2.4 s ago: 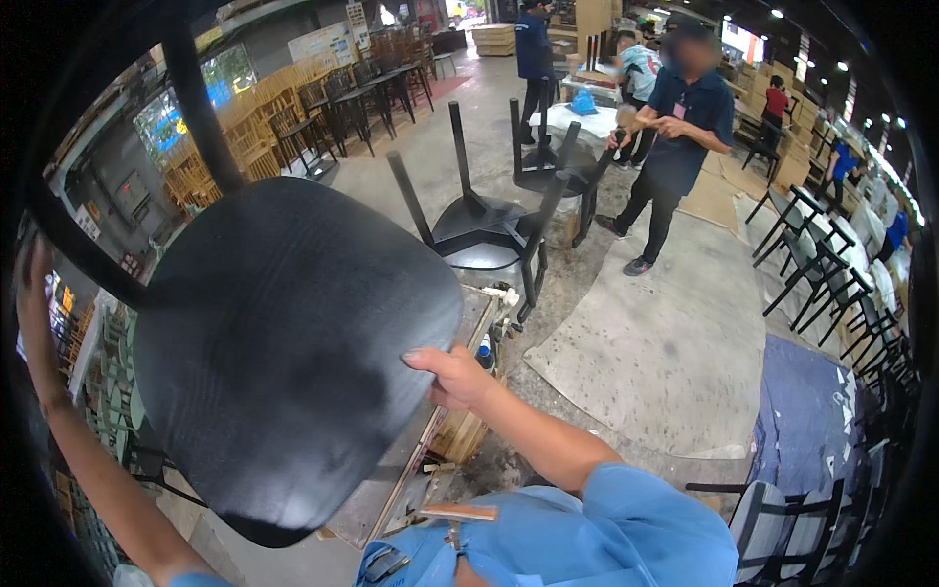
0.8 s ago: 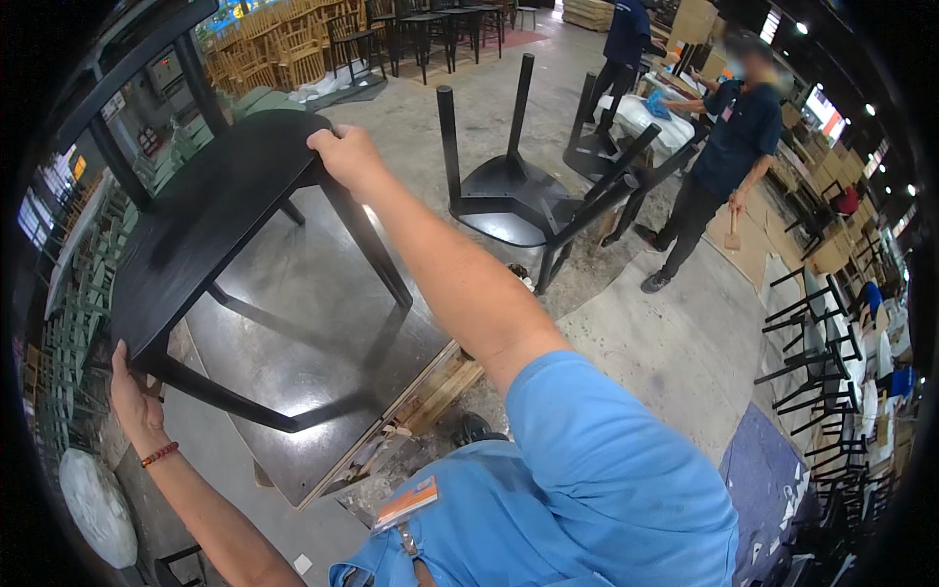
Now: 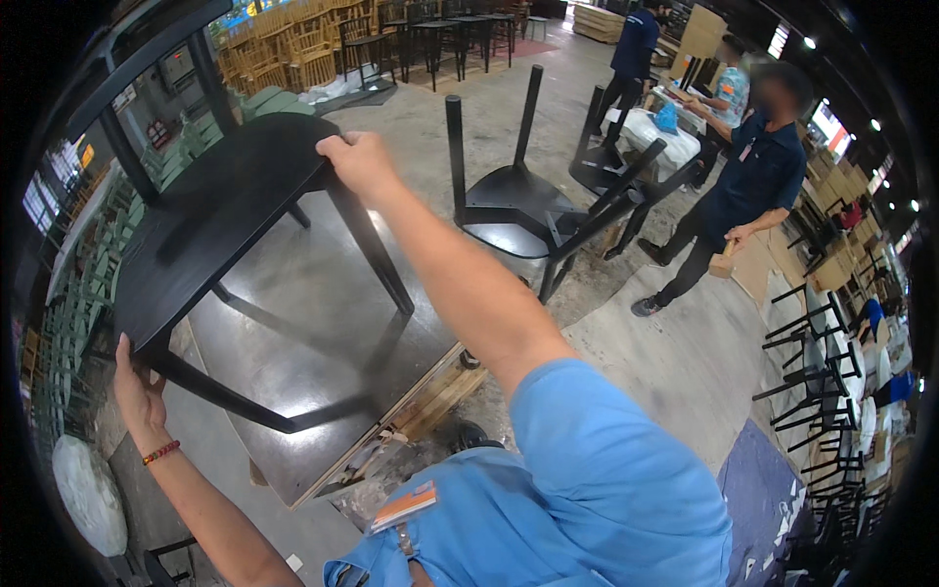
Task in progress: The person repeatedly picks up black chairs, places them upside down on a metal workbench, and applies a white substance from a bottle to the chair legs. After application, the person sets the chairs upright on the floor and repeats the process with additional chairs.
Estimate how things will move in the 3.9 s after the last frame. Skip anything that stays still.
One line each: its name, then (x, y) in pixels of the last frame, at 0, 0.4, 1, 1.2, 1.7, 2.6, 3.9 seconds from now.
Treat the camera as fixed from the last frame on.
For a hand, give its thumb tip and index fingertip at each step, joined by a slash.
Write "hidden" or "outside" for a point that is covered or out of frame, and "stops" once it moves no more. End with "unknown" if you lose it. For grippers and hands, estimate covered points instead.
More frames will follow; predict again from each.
black wooden chair: (220, 227) (208, 233) (207, 229) (206, 225) (218, 250) (232, 212) (238, 221)
left hand: (121, 336)/(135, 333) (122, 325)/(133, 316) (128, 313)/(142, 315) (131, 308)/(147, 312) (126, 313)/(134, 314) (126, 313)/(137, 312) (121, 336)/(128, 330)
right hand: (322, 145)/(325, 155) (326, 149)/(332, 156) (338, 128)/(339, 137) (344, 127)/(345, 135) (455, 298)/(454, 302) (443, 282)/(446, 259) (370, 274)/(375, 251)

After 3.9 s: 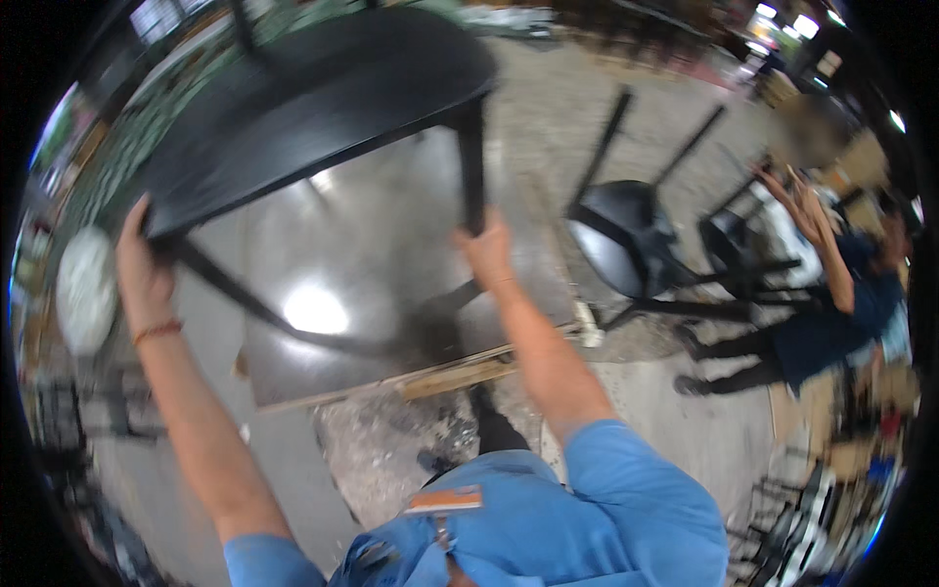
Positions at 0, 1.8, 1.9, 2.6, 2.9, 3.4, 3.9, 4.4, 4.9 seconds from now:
black wooden chair: (315, 117) (303, 62) (301, 64) (301, 74) (320, 107) (257, 97) (296, 90) (257, 107) (257, 107)
black wooden chair: (627, 239) (627, 239) (627, 239) (627, 239) (627, 239) (627, 239) (627, 239) (627, 239) (654, 239)
left hand: (139, 206)/(151, 199) (201, 110)/(205, 111) (201, 110)/(204, 111) (168, 156)/(178, 150) (148, 195)/(159, 189) (139, 187)/(153, 182) (148, 188)/(161, 185) (432, 247)/(414, 218) (704, 316)/(701, 297)
right hand: (445, 233)/(464, 210) (443, 141)/(450, 138) (442, 140)/(449, 137) (450, 177)/(455, 170) (469, 253)/(482, 232) (548, 378)/(573, 360) (547, 406)/(560, 397) (636, 457)/(632, 460) (766, 262)/(771, 259)

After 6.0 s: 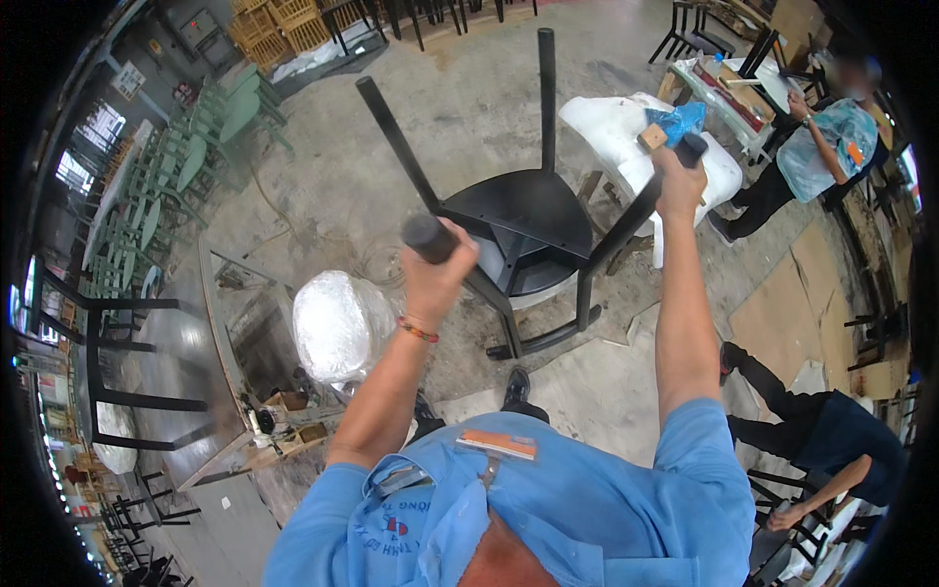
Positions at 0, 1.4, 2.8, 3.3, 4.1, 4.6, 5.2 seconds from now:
black wooden chair: (94, 374) (94, 374) (102, 363) (105, 416) (189, 508) (244, 509) (272, 350)
black wooden chair: (516, 235) hidden (457, 273) stops
left hand: (476, 247)/(466, 241) (261, 505)/(262, 495) (89, 418)/(95, 413) (113, 479)/(109, 468) (70, 442)/(75, 435) unknown
right hand: (660, 149)/(669, 147) (168, 367)/(176, 359) (99, 363)/(101, 355) (81, 434)/(75, 406) outside outside (432, 495)/(442, 489)

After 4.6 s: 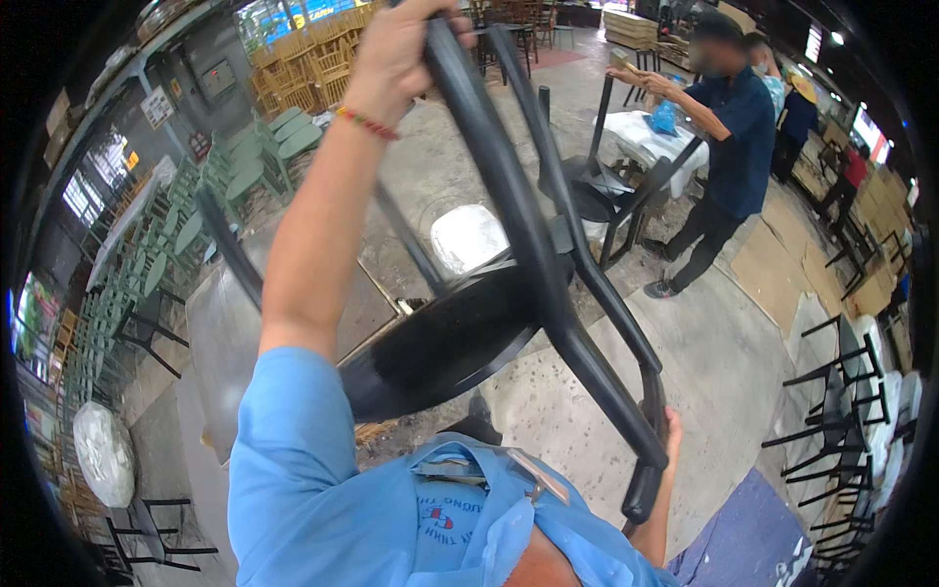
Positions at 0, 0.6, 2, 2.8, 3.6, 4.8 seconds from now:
black wooden chair: (448, 340) (466, 215) (462, 241) stops
left hand: outside/(447, 2) (489, 158)/(481, 151) (488, 328)/(475, 330) (407, 467)/(411, 473) (402, 459)/(403, 464) (402, 478)/(403, 485)
right hand: (672, 404)/(648, 399) (599, 351)/(599, 357) (502, 330)/(491, 316) (424, 301)/(427, 295) (421, 308)/(423, 296) (413, 297)/(416, 287)

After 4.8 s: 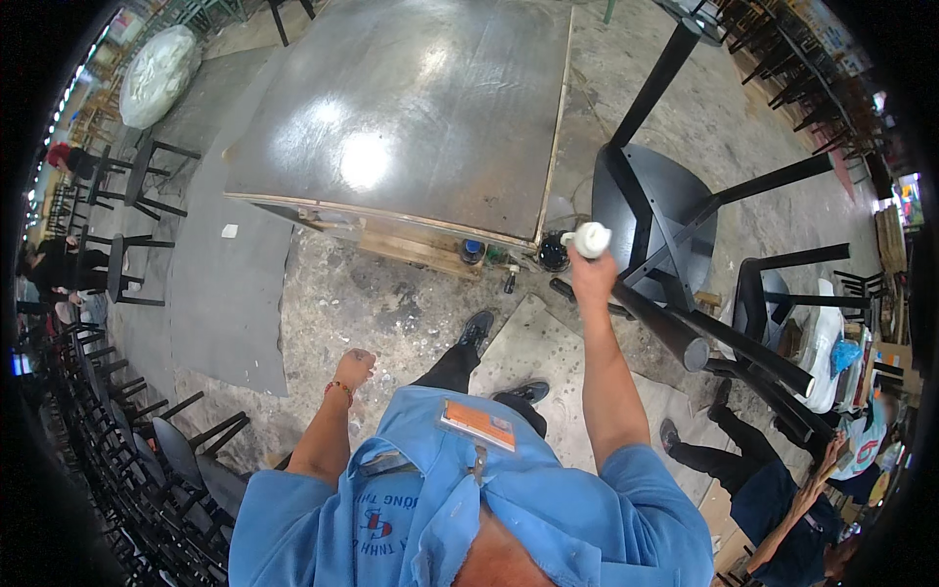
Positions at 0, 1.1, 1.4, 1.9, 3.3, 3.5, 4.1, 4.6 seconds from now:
white applicator bottle: (588, 241) (574, 320) (690, 451) (815, 416) (821, 401) stops
left hand: (377, 353)/(372, 353) (497, 289)/(497, 276) (641, 361)/(671, 314) (663, 343)/(667, 318) (658, 348)/(664, 320) stops
right hand: (568, 241)/(580, 232) (582, 318)/(570, 323) (691, 454)/(687, 446) (816, 404)/(809, 402) (817, 393)/(811, 396) stops

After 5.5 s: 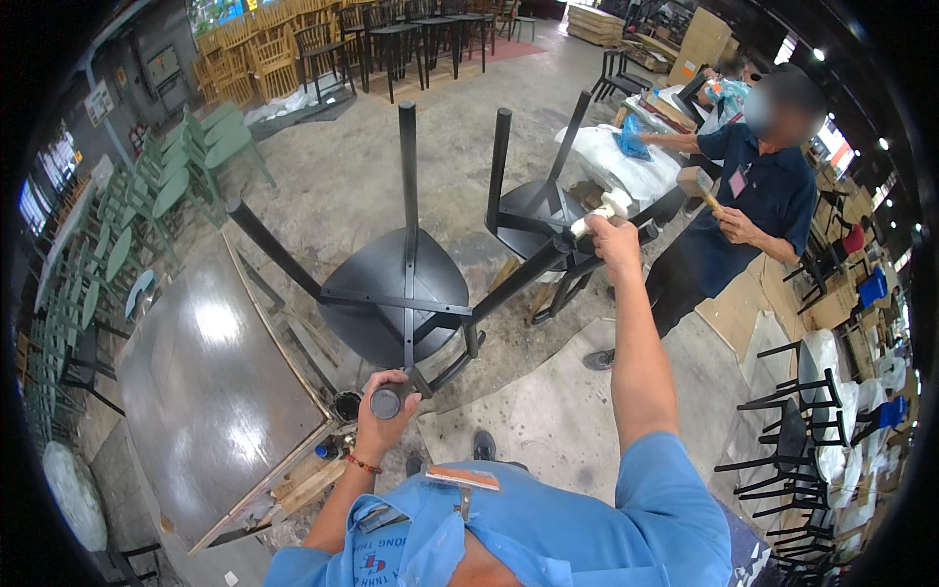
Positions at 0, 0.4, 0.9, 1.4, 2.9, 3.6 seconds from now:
white applicator bottle: (603, 213) (558, 240) (405, 334) (422, 347) (428, 79) (430, 82)
right hand: (591, 217)/(593, 224) (544, 252)/(546, 255) (392, 365)/(398, 348) (413, 374)/(415, 360) (414, 86)/(426, 90) (418, 91)/(427, 93)

